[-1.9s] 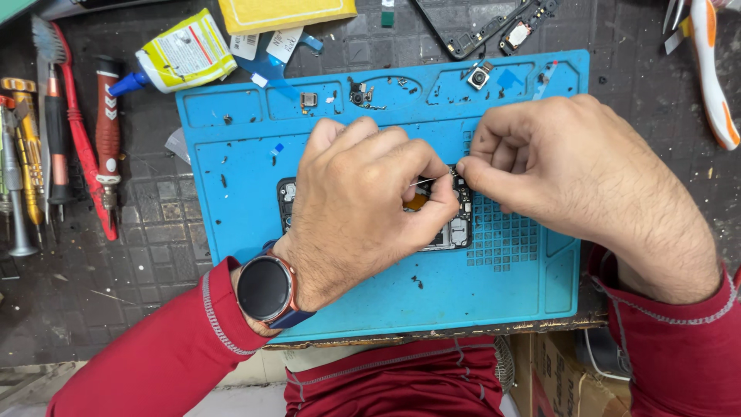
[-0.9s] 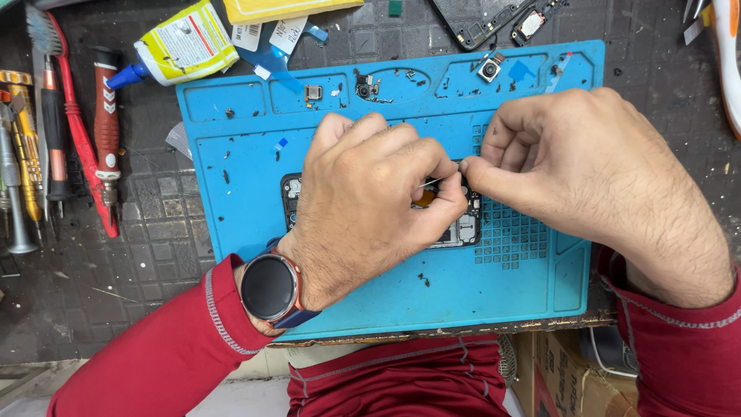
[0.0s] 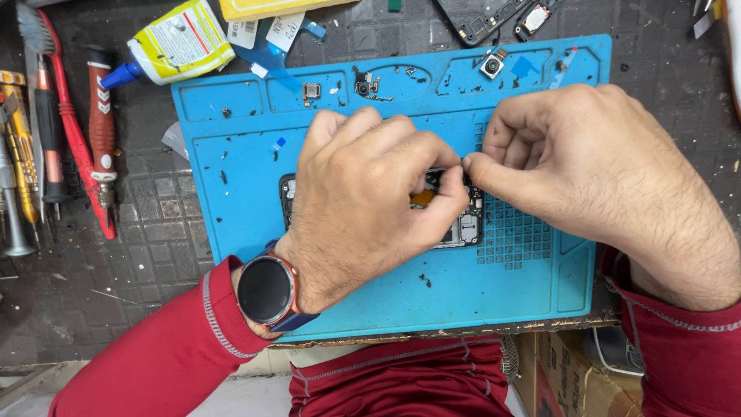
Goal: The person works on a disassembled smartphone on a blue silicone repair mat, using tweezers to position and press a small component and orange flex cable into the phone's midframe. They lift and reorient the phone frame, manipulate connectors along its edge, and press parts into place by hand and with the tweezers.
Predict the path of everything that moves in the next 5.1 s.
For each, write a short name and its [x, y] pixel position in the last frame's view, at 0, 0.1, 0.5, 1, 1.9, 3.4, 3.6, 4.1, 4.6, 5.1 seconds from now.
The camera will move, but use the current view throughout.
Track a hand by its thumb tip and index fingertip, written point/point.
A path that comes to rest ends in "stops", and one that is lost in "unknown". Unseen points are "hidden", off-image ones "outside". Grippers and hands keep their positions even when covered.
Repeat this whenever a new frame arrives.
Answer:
phone midframe with orange flex cable: [420, 207] [417, 205] [434, 226] [436, 227] [432, 227] [413, 222] [399, 214] [400, 223] [388, 211] [388, 208]
thin white antenna cable: [440, 169] [446, 160] [456, 162] [455, 161] [451, 163] [443, 165] [430, 167] [436, 165] hidden hidden
white and orange handled tool: [736, 52] [736, 52] [736, 52] [736, 52] [736, 52] [736, 52] [736, 52] [736, 52] [736, 52] [735, 16]
left hand: [456, 176]/[438, 176] [453, 167]/[439, 162] [446, 164]/[443, 152] [446, 168]/[437, 158] [445, 173]/[438, 164] [426, 175]/[420, 160] [402, 178]/[390, 158] [413, 186]/[421, 151] [419, 252]/[442, 154] [404, 255]/[442, 166]
right hand: [481, 166]/[502, 159] [481, 169]/[502, 162] [480, 169]/[504, 164] [481, 172]/[509, 166] [492, 200]/[485, 180] [493, 190]/[475, 167] [495, 191]/[475, 163] [487, 184]/[479, 161] [486, 183]/[483, 160] [655, 5]/outside

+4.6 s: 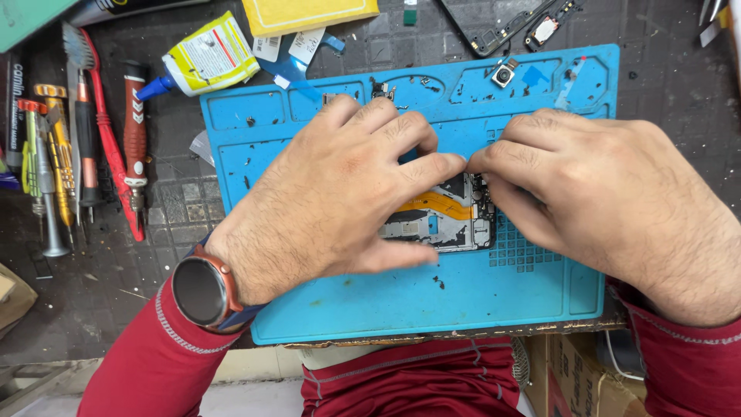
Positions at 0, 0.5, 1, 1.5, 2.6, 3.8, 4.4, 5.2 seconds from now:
metal tweezers: [707, 10] [707, 10] hidden hidden [571, 243] [596, 225] [549, 214] [489, 200]
white and orange handled tool: [736, 41] [736, 25] hidden hidden hidden hidden hidden hidden
left hand: [432, 256]/[455, 161] [417, 259]/[454, 171] [416, 259]/[453, 170] [416, 262]/[453, 160] stops
right hand: [497, 188]/[494, 165] [663, 15]/[668, 5] [670, 5]/outside unknown

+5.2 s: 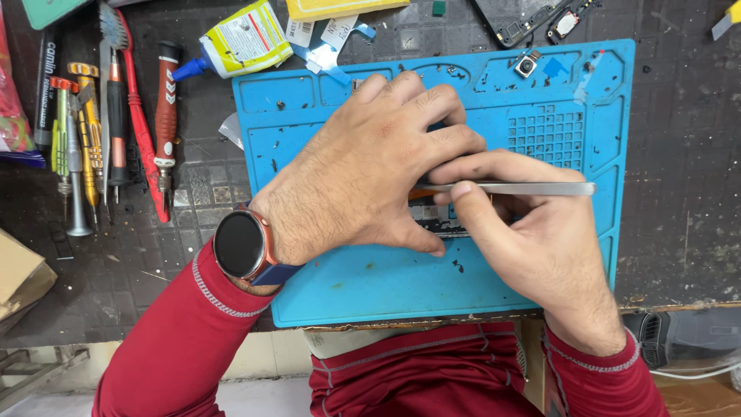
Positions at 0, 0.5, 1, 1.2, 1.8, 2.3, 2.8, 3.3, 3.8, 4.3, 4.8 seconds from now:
metal tweezers: [505, 189] [645, 181] [639, 213] [647, 215] [619, 195] [613, 202] [613, 194] [610, 183] [614, 159] [624, 135] [618, 133]
left hand: [434, 253]/[472, 152] [436, 251]/[469, 155] [435, 254]/[467, 158] [433, 253]/[466, 159] [431, 255]/[464, 163] [429, 255]/[464, 163] [431, 251]/[478, 158] [431, 251]/[479, 162] [429, 250]/[467, 164] stops
right hand: [463, 187]/[447, 172] [664, 172]/[632, 190] [646, 190]/[616, 184] [574, 188]/[588, 188] [541, 183]/[567, 172] [529, 188]/[556, 179] [531, 180]/[558, 173] [530, 171]/[562, 170] [527, 161]/[551, 148] [533, 150]/[542, 136] [526, 150]/[545, 136]

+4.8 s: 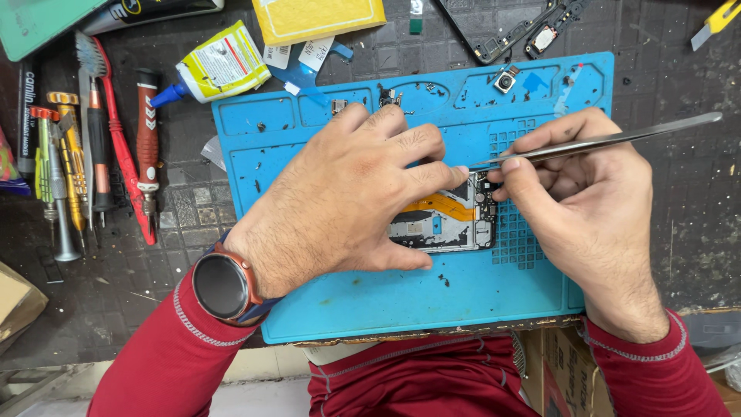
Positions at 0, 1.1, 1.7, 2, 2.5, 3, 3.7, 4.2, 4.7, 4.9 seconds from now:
metal tweezers: [602, 141] [607, 117] [611, 151] [603, 150] [603, 152] [600, 150] [547, 121] [513, 80] [531, 101] [528, 107]
thin white antenna cable: hidden hidden hidden hidden hidden hidden hidden [452, 173] [420, 174] [418, 172]
left hand: [419, 259]/[454, 177] [425, 259]/[462, 174] [426, 257]/[470, 172] [427, 257]/[469, 169] [424, 259]/[467, 172] [420, 259]/[462, 174] [420, 261]/[436, 175] [420, 263]/[423, 171] [391, 267]/[371, 166] [385, 265]/[360, 155]
right hand: [512, 159]/[530, 145] [534, 146]/[542, 134] [522, 167]/[536, 148] [515, 169]/[528, 150] [514, 168]/[530, 151] [509, 168]/[524, 150] [491, 157]/[509, 141] [473, 158]/[489, 139] [466, 168]/[479, 142] [468, 169]/[476, 139]

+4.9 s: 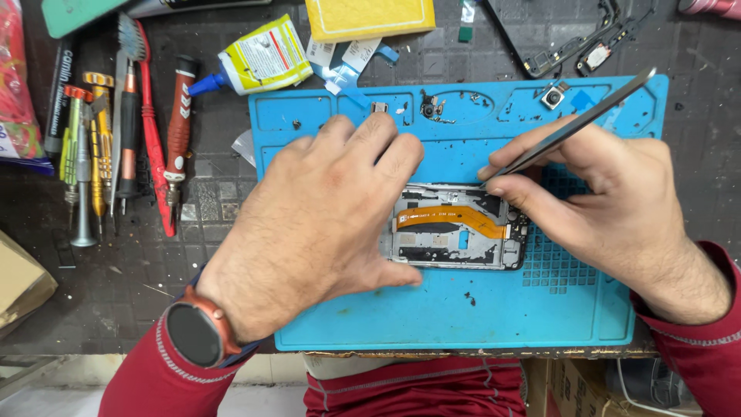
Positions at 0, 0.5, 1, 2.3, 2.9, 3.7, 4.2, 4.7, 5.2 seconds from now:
metal tweezers: [568, 127] [593, 132] [596, 125] [600, 150] [597, 157] [597, 158] [594, 154] [593, 152] [600, 142]
phone midframe with orange flex cable: [424, 225] [422, 222] [427, 222] [439, 225] stops
left hand: [405, 278]/[390, 163] [386, 274]/[391, 170] [387, 278]/[397, 167] [401, 215]/[395, 178] [398, 197]/[384, 180] [397, 196]/[385, 185] [389, 225]/[371, 222] [387, 310]/[368, 232] [381, 283]/[397, 180]
right hand: [499, 186]/[511, 156] [507, 182]/[507, 161] [500, 179]/[521, 147] [487, 179]/[528, 159] [490, 185]/[528, 166] [487, 186]/[528, 164] [484, 184]/[523, 165] [481, 183]/[522, 160] [479, 178]/[523, 150]

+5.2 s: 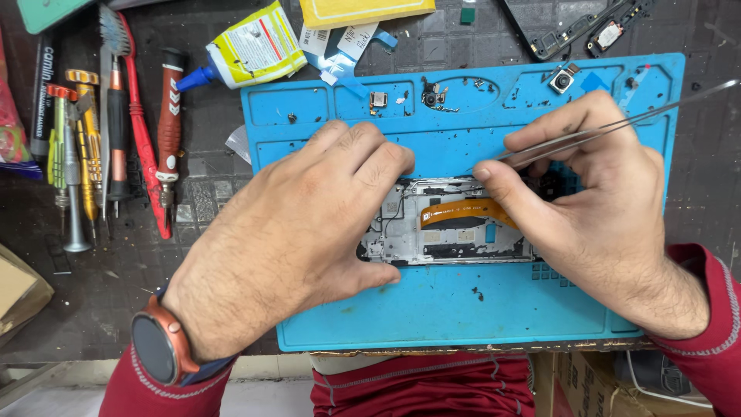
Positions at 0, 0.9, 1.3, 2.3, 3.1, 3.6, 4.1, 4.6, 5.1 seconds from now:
metal tweezers: [611, 126] [607, 123] [624, 113] [691, 105] [673, 145] [679, 135] [551, 142] [547, 145] [538, 143]
thin white antenna cable: [443, 180] [452, 170] stops
thin black antenna cable: [394, 208] [394, 208] [394, 208] [403, 194] [403, 192] [437, 170] [469, 160] [474, 159] [485, 172]
left hand: [386, 279]/[399, 172] [404, 272]/[428, 181] [404, 272]/[408, 184] [399, 220]/[373, 209] [398, 216]/[371, 203] [404, 210]/[383, 198] [413, 213]/[394, 200] [427, 220]/[404, 201] [436, 224]/[416, 202]
right hand: [484, 167]/[529, 137] [489, 157]/[526, 131] [531, 137]/[570, 107] [681, 105]/[687, 97] [594, 160]/[627, 139] [602, 154]/[623, 129] [534, 181]/[543, 140] [538, 178]/[541, 149] [538, 175]/[538, 146]

